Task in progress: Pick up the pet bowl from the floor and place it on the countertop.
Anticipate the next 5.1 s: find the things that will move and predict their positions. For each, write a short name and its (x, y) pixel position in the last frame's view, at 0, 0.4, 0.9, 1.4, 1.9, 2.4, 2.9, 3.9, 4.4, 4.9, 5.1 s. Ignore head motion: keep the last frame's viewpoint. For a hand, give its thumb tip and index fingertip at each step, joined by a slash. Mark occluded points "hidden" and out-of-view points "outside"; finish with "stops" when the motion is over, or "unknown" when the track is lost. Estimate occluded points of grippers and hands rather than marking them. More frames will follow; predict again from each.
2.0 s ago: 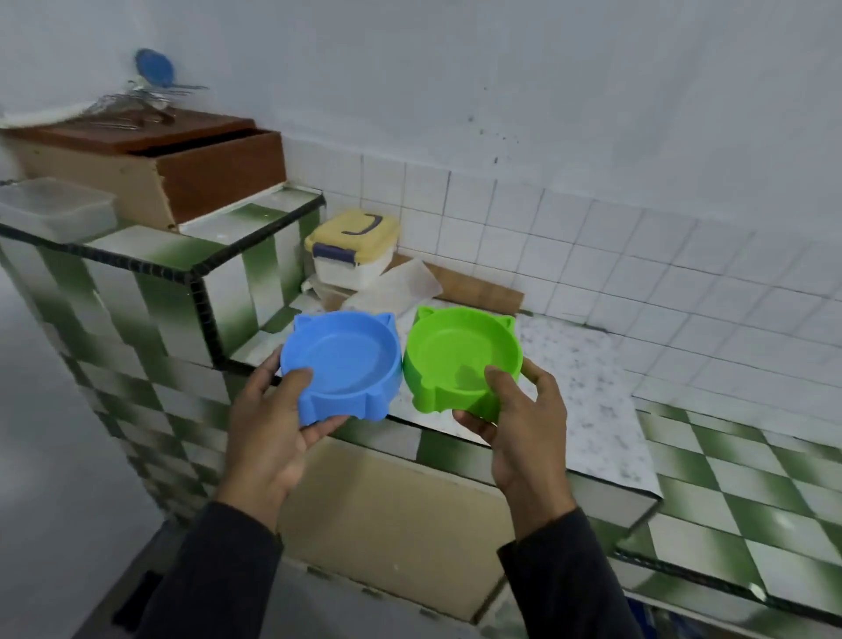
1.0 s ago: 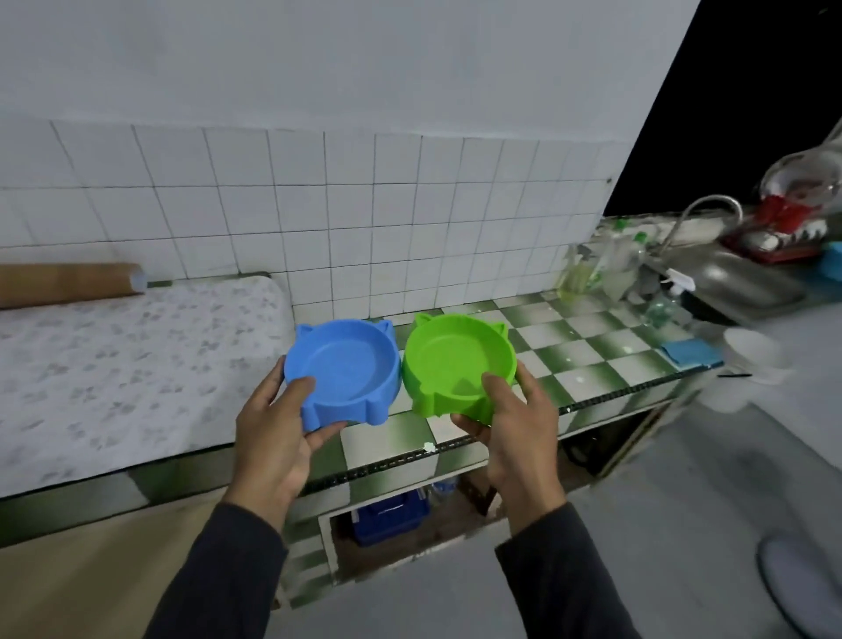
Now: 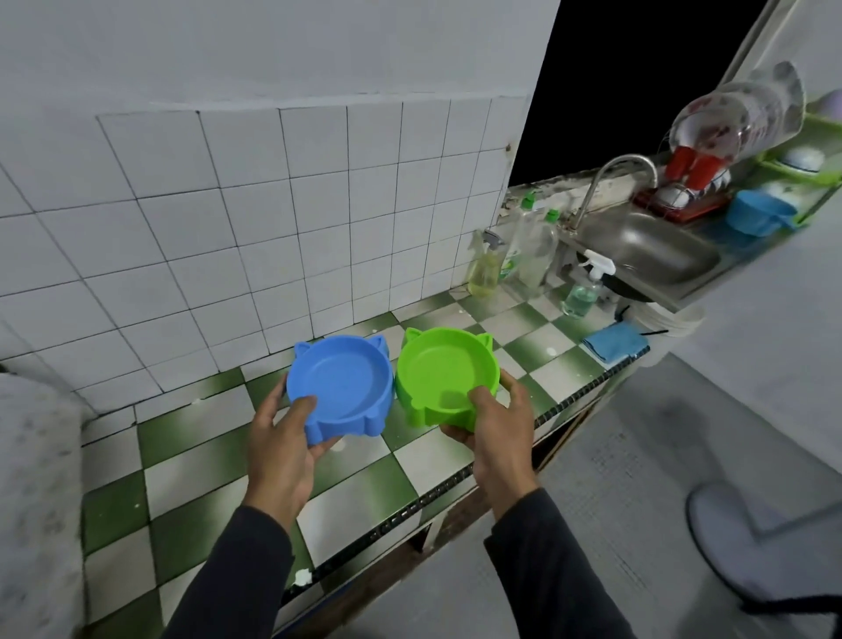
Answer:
blue cat-shaped pet bowl: (341, 382) (338, 367) (345, 376) (341, 395) (340, 400) (340, 401) (339, 402) (348, 395) stops
green cat-shaped pet bowl: (447, 374) (427, 346) (416, 342) (403, 360) (396, 368) (394, 368) (394, 370) (399, 359) stops
left hand: (316, 395)/(296, 371) (319, 382)/(298, 362) (320, 387)/(309, 377) (320, 405)/(305, 399) (323, 409)/(304, 405) (323, 413)/(314, 403) (320, 416)/(315, 413) (342, 390)/(320, 386) (283, 394)/(246, 381) outside outside
right hand: (472, 390)/(490, 366) (447, 361)/(457, 341) (431, 356)/(438, 334) (418, 371)/(423, 353) (410, 375)/(416, 359) (415, 369)/(410, 361) (413, 373)/(415, 367) (414, 358)/(412, 342) (361, 347)/(356, 329) (153, 444)/(134, 398) outside

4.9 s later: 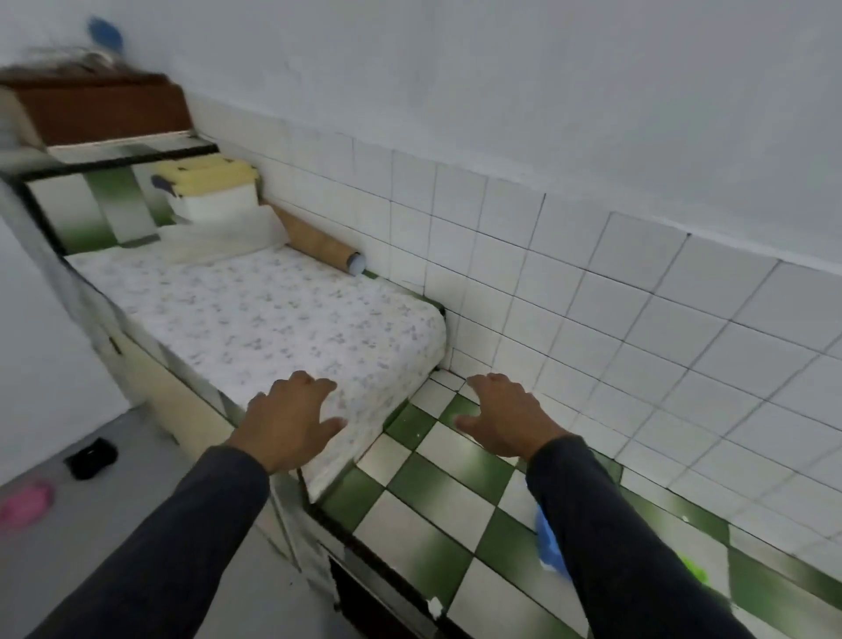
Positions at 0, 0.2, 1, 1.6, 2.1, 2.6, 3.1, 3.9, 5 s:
left hand: (346, 416)/(334, 378) (244, 404)/(234, 372) outside outside outside outside outside outside (8, 517)/outside
right hand: (451, 415)/(467, 380) (358, 395)/(377, 363) (74, 383)/(88, 367) outside outside outside outside (80, 457)/(90, 454) (100, 461)/(116, 456)

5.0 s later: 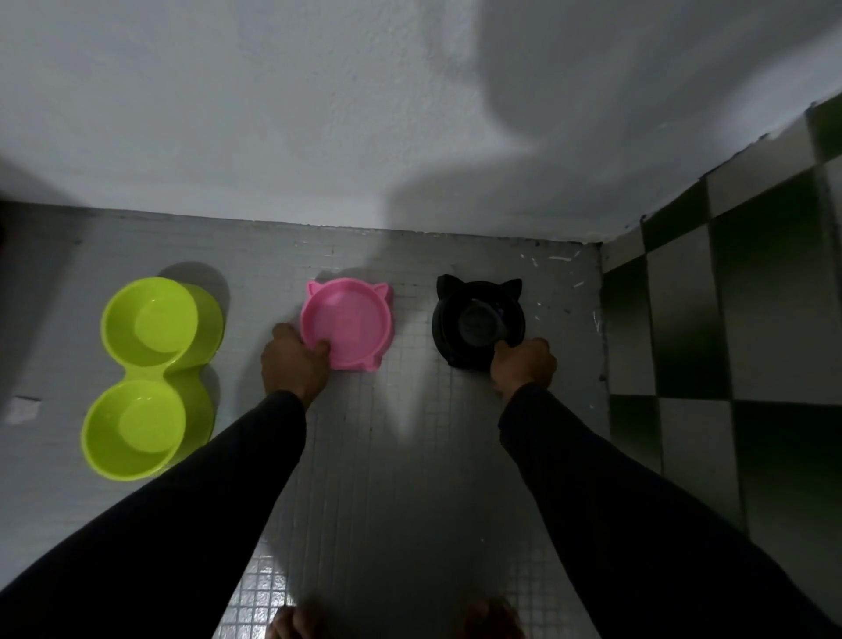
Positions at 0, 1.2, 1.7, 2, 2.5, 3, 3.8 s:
pink cat-shaped pet bowl: (346, 323) (350, 317) (254, 257) hidden hidden hidden hidden
black cat-shaped pet bowl: (478, 323) (473, 317) (573, 269) hidden hidden hidden hidden
left hand: (328, 341)/(302, 340) (316, 338)/(304, 297) (113, 327)/(96, 227) unknown
right hand: (499, 345)/(523, 353) (501, 337)/(536, 313) (683, 326)/(734, 244) unknown

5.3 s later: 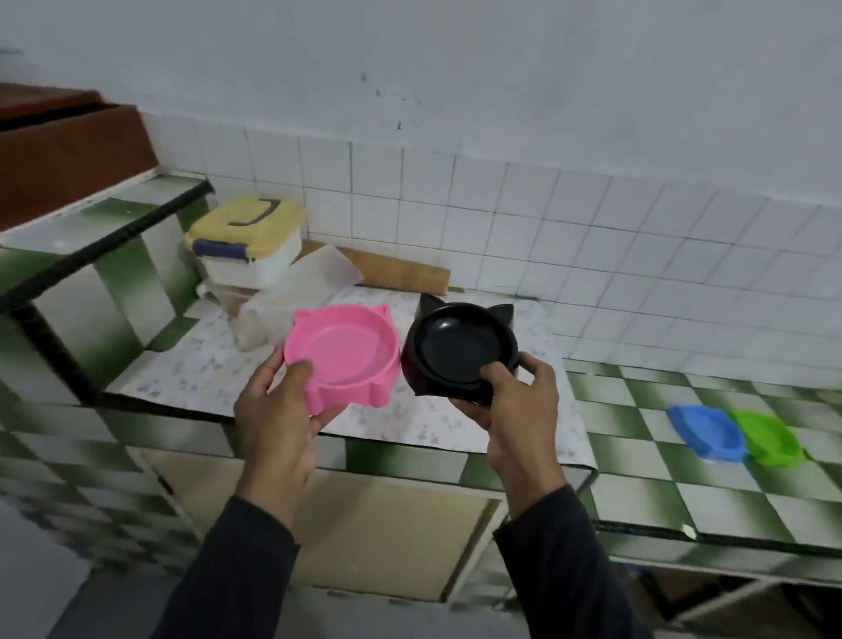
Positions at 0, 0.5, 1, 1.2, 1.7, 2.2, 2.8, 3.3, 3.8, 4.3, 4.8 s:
pink cat-shaped pet bowl: (342, 353) (542, 385) (686, 441) (729, 446) (768, 439) (762, 432) (770, 459) (753, 489) (732, 501) (725, 501) (723, 500)
black cat-shaped pet bowl: (460, 349) (696, 417) outside outside outside outside outside outside (838, 501) (828, 501) (826, 500)
left hand: (311, 363)/(291, 344) (538, 389)/(514, 366) (693, 436)/(671, 408) (735, 437)/(724, 412) (783, 427)/(763, 405) (783, 424)/(758, 405) (800, 458)/(775, 444) (779, 481)/(754, 469) (759, 497)/(728, 486) (744, 504)/(733, 491) (740, 501)/(729, 495)
right hand: (482, 371)/(508, 353) (712, 444)/(740, 433) outside outside outside outside outside outside outside outside outside

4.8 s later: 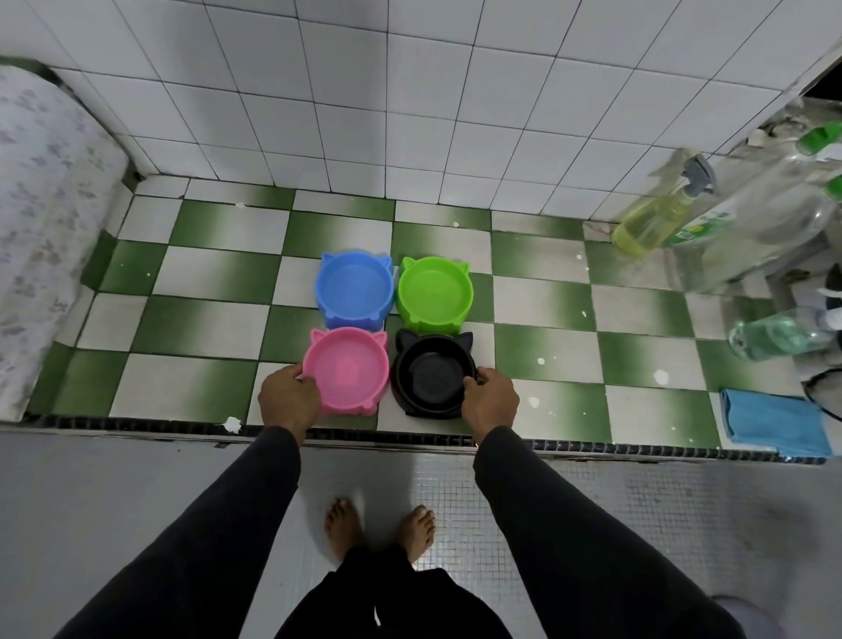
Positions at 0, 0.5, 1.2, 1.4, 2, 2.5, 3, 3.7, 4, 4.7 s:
left hand: (304, 383)/(314, 372) (318, 382)/(306, 369) (338, 322)/(321, 294) (321, 300)/(304, 269) (91, 271)/(84, 262) outside outside outside outside outside
right hand: (469, 381)/(474, 384) (462, 388)/(476, 377) (461, 326)/(466, 316) (448, 297)/(456, 284) (305, 239)/(316, 237) outside outside outside outside outside

